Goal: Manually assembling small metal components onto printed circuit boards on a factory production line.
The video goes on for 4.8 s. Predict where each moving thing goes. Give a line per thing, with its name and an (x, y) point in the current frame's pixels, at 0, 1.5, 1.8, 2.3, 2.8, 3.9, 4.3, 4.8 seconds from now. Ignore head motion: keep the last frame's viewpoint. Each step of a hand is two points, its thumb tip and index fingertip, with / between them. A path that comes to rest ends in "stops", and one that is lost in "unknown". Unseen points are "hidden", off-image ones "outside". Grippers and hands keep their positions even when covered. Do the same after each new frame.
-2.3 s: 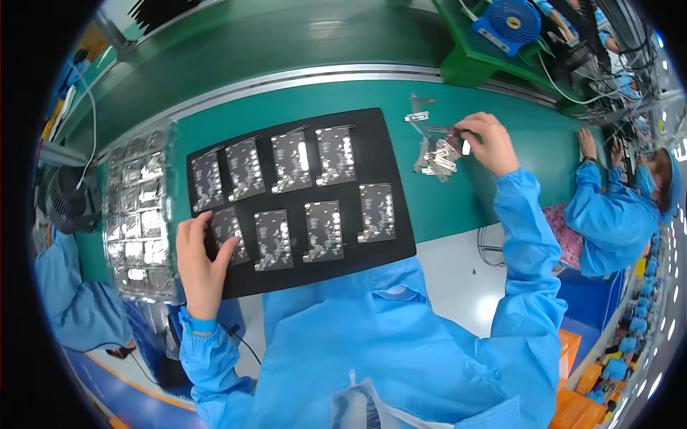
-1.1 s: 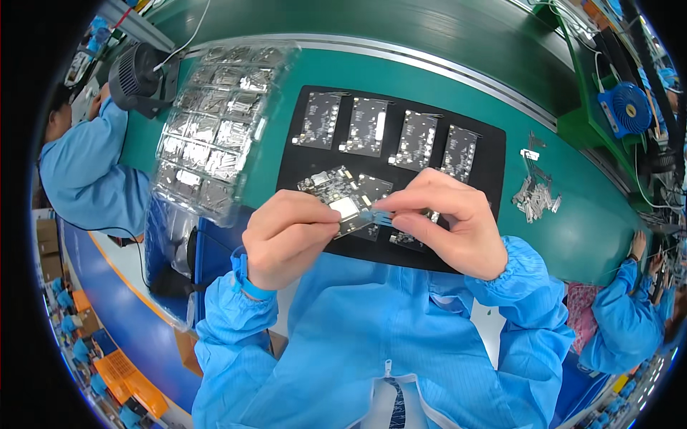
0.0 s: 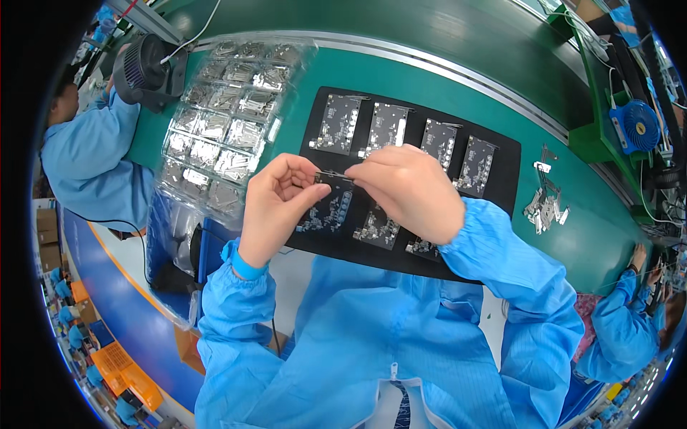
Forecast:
circuit board: (327, 206) (342, 184) stops
circuit board: (379, 225) (382, 222) (377, 226) (381, 229) (376, 228) (407, 234) (450, 231) (437, 224)
small metal bracket: (335, 175) hidden hidden hidden hidden hidden hidden (347, 165)
small metal bracket: hidden hidden hidden hidden (539, 180) (504, 218) (475, 245) (456, 258)
left hand: (326, 191)/(317, 174) (364, 212)/(377, 190) (362, 215)/(367, 196) (364, 219)/(368, 206) (358, 218)/(357, 205) (382, 232)/(387, 220) (418, 252)/(433, 255) (416, 266)/(428, 263)
right hand: (367, 187)/(352, 175) (544, 180)/(542, 174) (545, 156)/(548, 149) (559, 169)/(558, 157) (544, 187)/(546, 181) (487, 214)/(492, 204) (489, 251)/(491, 236) (470, 259)/(467, 250)

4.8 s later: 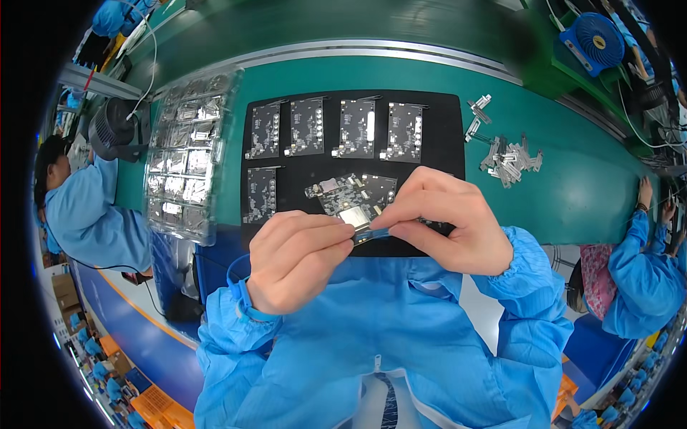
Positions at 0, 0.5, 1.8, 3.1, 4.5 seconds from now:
circuit board: (343, 202) (337, 203) (310, 195) stops
circuit board: (379, 191) (379, 191) (379, 191) (375, 205) (363, 205)
small metal bracket: (371, 233) (363, 232) hidden (316, 172) (316, 172)
small metal bracket: hidden hidden hidden (420, 201) (370, 173)
left hand: (341, 249)/(345, 243) (335, 251)/(339, 242) (345, 205)/(351, 172) (363, 232)/(365, 236) (350, 188)/(349, 172)
right hand: (396, 232)/(381, 222) (388, 231)/(370, 225) (514, 134)/(512, 132) (438, 194)/(430, 182) (380, 176)/(378, 172)

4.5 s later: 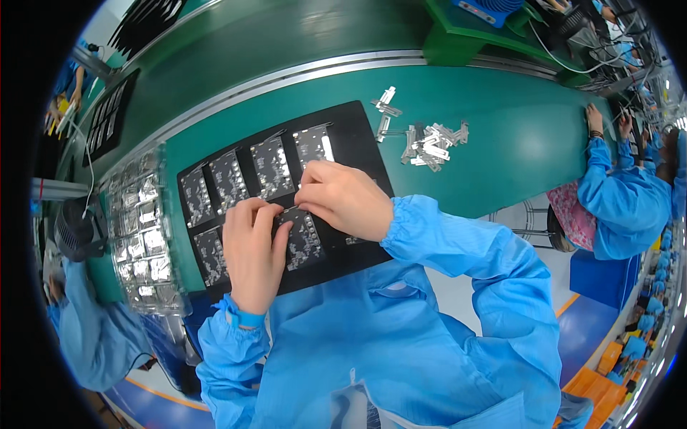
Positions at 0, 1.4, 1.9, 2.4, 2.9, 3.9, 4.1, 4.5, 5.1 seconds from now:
black tray: (284, 201) (284, 201) (284, 201) (284, 201) (284, 201) (303, 202) (307, 192) (352, 185) (410, 163)
circuit board: (210, 255) (210, 255) (210, 255) (210, 255) (210, 255) (205, 246) (214, 201) (295, 179) (368, 149)
circuit board: (249, 246) (249, 246) (249, 246) (249, 246) (249, 246) (252, 254) (258, 226) (332, 216) (400, 187)
circuit board: (301, 238) (292, 225) (292, 225) (292, 225) (292, 225) (305, 256) (293, 257) (339, 265) (401, 233)
circuit board: hidden (343, 213) (343, 213) (354, 232) (346, 221) (365, 245) (359, 261) (403, 229) (451, 227)
small metal bracket: (208, 231) (208, 231) (208, 231) (208, 231) (208, 231) (206, 217) (226, 175) hidden hidden
small metal bracket: (249, 222) (249, 222) (249, 222) (249, 222) (252, 221) (258, 218) (280, 196) hidden hidden
small metal bracket: (291, 209) (294, 206) (294, 206) (294, 206) (294, 206) (314, 215) (320, 225) hidden hidden
small metal bracket: hidden (366, 237) (366, 237) (352, 207) (348, 191) (376, 206) (386, 231) hidden hidden
left hand: (284, 226)/(277, 212) (349, 255)/(349, 247) (348, 248)/(348, 249) (350, 224)/(337, 212) (300, 241)/(294, 218) (184, 245)/(188, 227) (187, 225)/(195, 208) (146, 250)/(153, 240) (131, 277)/(136, 271)
right hand: (308, 206)/(304, 202) (379, 229)/(370, 226) (379, 230)/(369, 227) (370, 208)/(360, 200) (381, 184)/(379, 174) (403, 234)/(403, 182) (400, 256)/(424, 213) (368, 286)/(404, 266) (417, 264)/(437, 260)

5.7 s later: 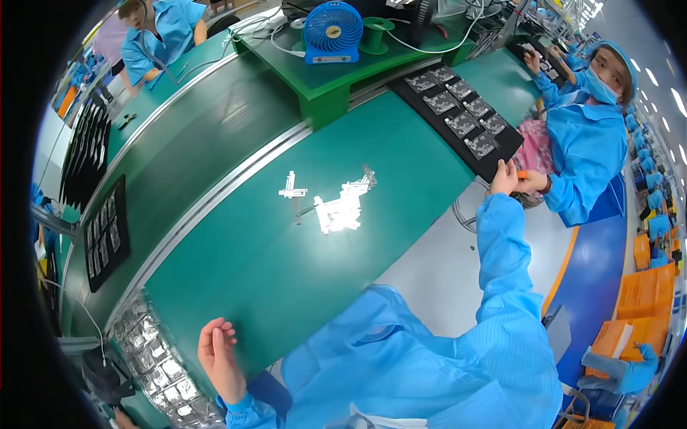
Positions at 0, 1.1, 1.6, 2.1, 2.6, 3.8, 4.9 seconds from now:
black tray: (456, 115) (382, 115) (382, 115) (382, 115) (382, 115) hidden hidden
black tray: (105, 234) (105, 234) (141, 199) (152, 185) (97, 249) (124, 245) (127, 237)
circuit board: hidden (90, 233) (114, 231) (126, 206) (93, 290) (96, 294) (102, 292)
circuit board: hidden hidden hidden hidden (112, 247) (95, 254) (87, 236)
bunch of metal brackets: hidden hidden hidden hidden hidden (101, 300) (78, 268)
left hand: (215, 332)/(219, 322) (251, 341)/(241, 333) (261, 329)/(254, 327) (211, 330)/(206, 328) (108, 349)/(104, 342) (98, 310)/(98, 298) (77, 274)/(74, 265)
right hand: (499, 158)/(508, 158) (169, 178)/(168, 175) (171, 144)/(162, 142) (186, 128)/(186, 128) (130, 221)/(134, 210) (130, 316)/(145, 317) (115, 261)/(120, 266)

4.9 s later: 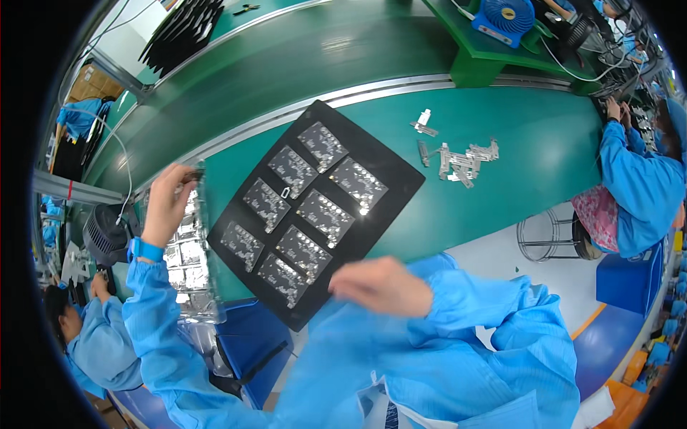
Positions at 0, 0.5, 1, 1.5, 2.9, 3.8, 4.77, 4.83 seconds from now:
black tray: (306, 209) (306, 209) (306, 209) (307, 209) (319, 200) stops
circuit board: (243, 246) (243, 246) (243, 246) (241, 242) (242, 207) (245, 206) (237, 217) (238, 220)
circuit board: (266, 204) (266, 204) (266, 204) (267, 202) (282, 182) stops
bunch of metal brackets: (196, 175) (426, 141) (428, 162) (461, 150) (448, 150) stops
left hand: (193, 187)/(193, 175) (418, 156)/(424, 138) (273, 278)/(271, 259) (280, 308)/(256, 294) (246, 277)/(232, 257) (243, 215)/(227, 187) (227, 219)/(223, 212) (230, 219)/(222, 212)
right hand: (340, 294)/(336, 291) (403, 246)/(398, 241) (442, 177)/(439, 163) (462, 133)/(465, 124) (465, 132)/(460, 123) (473, 98)/(472, 95) (442, 118)/(449, 116) (444, 117)/(450, 114)

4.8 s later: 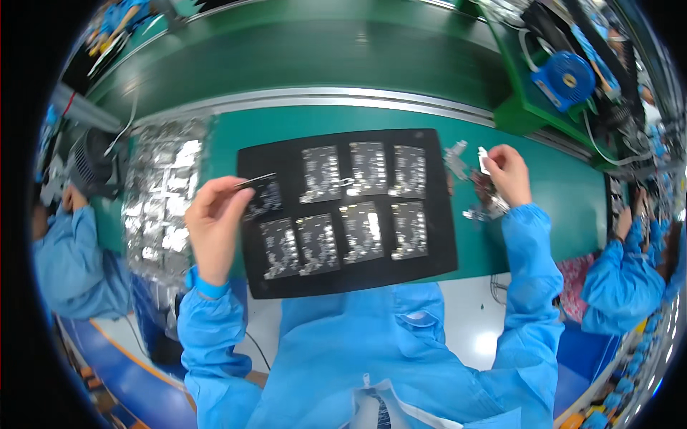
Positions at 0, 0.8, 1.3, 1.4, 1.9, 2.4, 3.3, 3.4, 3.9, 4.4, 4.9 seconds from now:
circuit board: (261, 196) (225, 199) (222, 192) (228, 194) (257, 181) (273, 169) stops
circuit board: (321, 174) (321, 174) (321, 174) (321, 174) (321, 174) (321, 174) (334, 181) (328, 179) (323, 178) (340, 192) (348, 199)
small metal bracket: (483, 160) (256, 219) (264, 214) (264, 215) (257, 155) (261, 155) (270, 154) stops
small metal bracket: hidden hidden hidden hidden hidden hidden (363, 183) (341, 195) (338, 198) (367, 192) (371, 199)
left hand: (247, 194)/(240, 183) (273, 226)/(269, 222) unknown
right hand: (486, 160)/(491, 159) (298, 210)/(286, 205) (302, 209)/(293, 203) (301, 209)/(291, 203) (273, 155)/(269, 151) (432, 131)/(438, 130) (375, 178)/(371, 168) (360, 190)/(352, 181) (353, 195)/(345, 187) (368, 183)/(355, 169) (374, 186)/(363, 169)

